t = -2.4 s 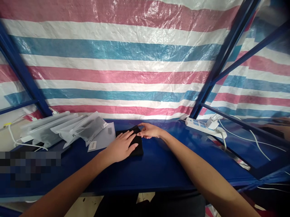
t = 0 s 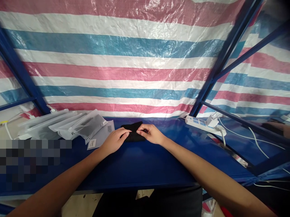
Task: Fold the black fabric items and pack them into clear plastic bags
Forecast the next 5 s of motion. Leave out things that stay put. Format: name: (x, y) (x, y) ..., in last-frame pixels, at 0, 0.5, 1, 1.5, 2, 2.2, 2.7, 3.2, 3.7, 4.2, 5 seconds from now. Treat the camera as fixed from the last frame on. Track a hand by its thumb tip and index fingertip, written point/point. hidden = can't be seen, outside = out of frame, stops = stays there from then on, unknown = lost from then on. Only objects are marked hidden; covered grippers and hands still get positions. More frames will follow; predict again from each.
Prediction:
black fabric item: (133, 132) (133, 132) (133, 131) (133, 133) (136, 133) (136, 135) (136, 135) (135, 136) (133, 127) (133, 138) (136, 142)
left hand: (129, 133)/(133, 133) (128, 141)/(133, 138) (130, 134)/(132, 134) (128, 130)/(130, 129) (132, 137)/(133, 132) (132, 134)/(133, 131) (130, 134)/(131, 132) (130, 139)/(131, 127) (128, 133)/(132, 124) (130, 148)/(133, 139) (133, 146)/(137, 136)
right hand: (138, 132)/(138, 134) (141, 137)/(136, 137) (140, 134)/(138, 132) (139, 128)/(138, 129) (139, 138)/(137, 129) (139, 133)/(138, 128) (139, 132)/(137, 130) (139, 138)/(137, 128) (143, 130)/(136, 126) (141, 147)/(140, 140) (137, 134)/(139, 126)

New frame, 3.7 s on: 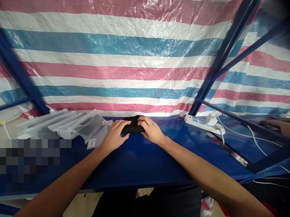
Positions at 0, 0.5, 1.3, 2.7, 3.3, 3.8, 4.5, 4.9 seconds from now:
black fabric item: (133, 126) (133, 137) (135, 141) (135, 142) (133, 142) (134, 137) (131, 133) (133, 131)
left hand: (128, 133)/(132, 123) (129, 147)/(133, 138) (133, 145)/(137, 135) (134, 136)/(136, 132) (132, 131)/(134, 129) (129, 148)/(132, 144) (129, 146)/(134, 140) (130, 136)/(132, 132)
right hand: (142, 129)/(136, 125) (140, 146)/(139, 138) (136, 133)/(138, 126) (138, 131)/(139, 118) (139, 129)/(140, 124) (138, 149)/(140, 146) (141, 140)/(137, 141) (138, 137)/(137, 132)

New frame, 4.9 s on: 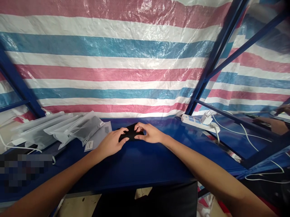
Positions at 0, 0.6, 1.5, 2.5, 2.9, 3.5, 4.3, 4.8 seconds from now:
black fabric item: (130, 132) (132, 131) (134, 128) (123, 133) (136, 123) (138, 118) (131, 122) (132, 126)
clear plastic bag with label: (98, 136) (98, 136) (98, 136) (98, 136) (102, 136) (116, 123) (116, 120) (120, 118)
left hand: (128, 137)/(129, 133) (127, 135)/(129, 133) (129, 132)/(129, 130) (125, 124)/(128, 128) (114, 127)/(105, 133) (115, 124)/(117, 122) (121, 128)/(127, 114) (129, 132)/(135, 117)
right hand: (136, 138)/(135, 133) (135, 130)/(130, 131) (133, 134)/(130, 123) (135, 138)/(126, 135) (140, 128)/(137, 121) (141, 124)/(139, 117) (137, 131)/(130, 123) (132, 133)/(126, 129)

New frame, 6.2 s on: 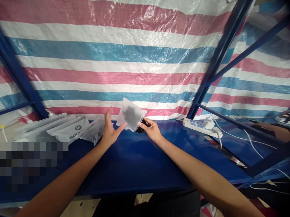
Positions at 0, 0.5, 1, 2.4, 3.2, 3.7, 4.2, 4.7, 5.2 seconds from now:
black fabric item: (135, 119) (135, 121) (140, 115) (127, 124) (132, 124) (132, 126) (108, 124) (106, 128) (100, 129)
clear plastic bag with label: (131, 115) (134, 119) (137, 114) (128, 125) (132, 124) (134, 125) (109, 126) (108, 128) (101, 131)
left hand: (126, 123)/(115, 110) (131, 127)/(128, 122) (136, 130)/(137, 132) (117, 120)/(115, 126) (124, 124)/(125, 125) (125, 127)/(126, 125) (102, 125)/(99, 127) (97, 126)/(91, 124) (91, 123)/(90, 122)
right hand: (138, 124)/(138, 118) (138, 127)/(136, 124) (143, 122)/(141, 122) (141, 127)/(138, 126) (144, 121)/(143, 122) (148, 118)/(148, 120) (144, 122)/(145, 122) (125, 146)/(122, 129) (106, 143)/(104, 127)

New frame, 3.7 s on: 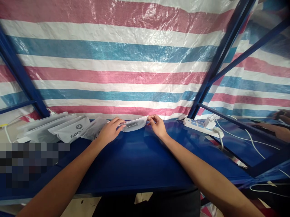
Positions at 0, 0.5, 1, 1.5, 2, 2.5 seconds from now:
black fabric item: (132, 125) (108, 123) (107, 127) (101, 128) (100, 130) hidden
clear plastic bag with label: (134, 124) (109, 125) (109, 127) (101, 130) (100, 132) (117, 125)
left hand: (125, 126)/(126, 124) (103, 124)/(100, 126) (98, 125)/(91, 123) (92, 122)/(90, 121) (97, 120)/(95, 119) (114, 122)/(117, 120)
right hand: (148, 117)/(148, 119) (144, 121)/(145, 121) (125, 145)/(122, 128) (106, 142)/(105, 126) (105, 143)/(111, 126) (121, 121)/(123, 111)

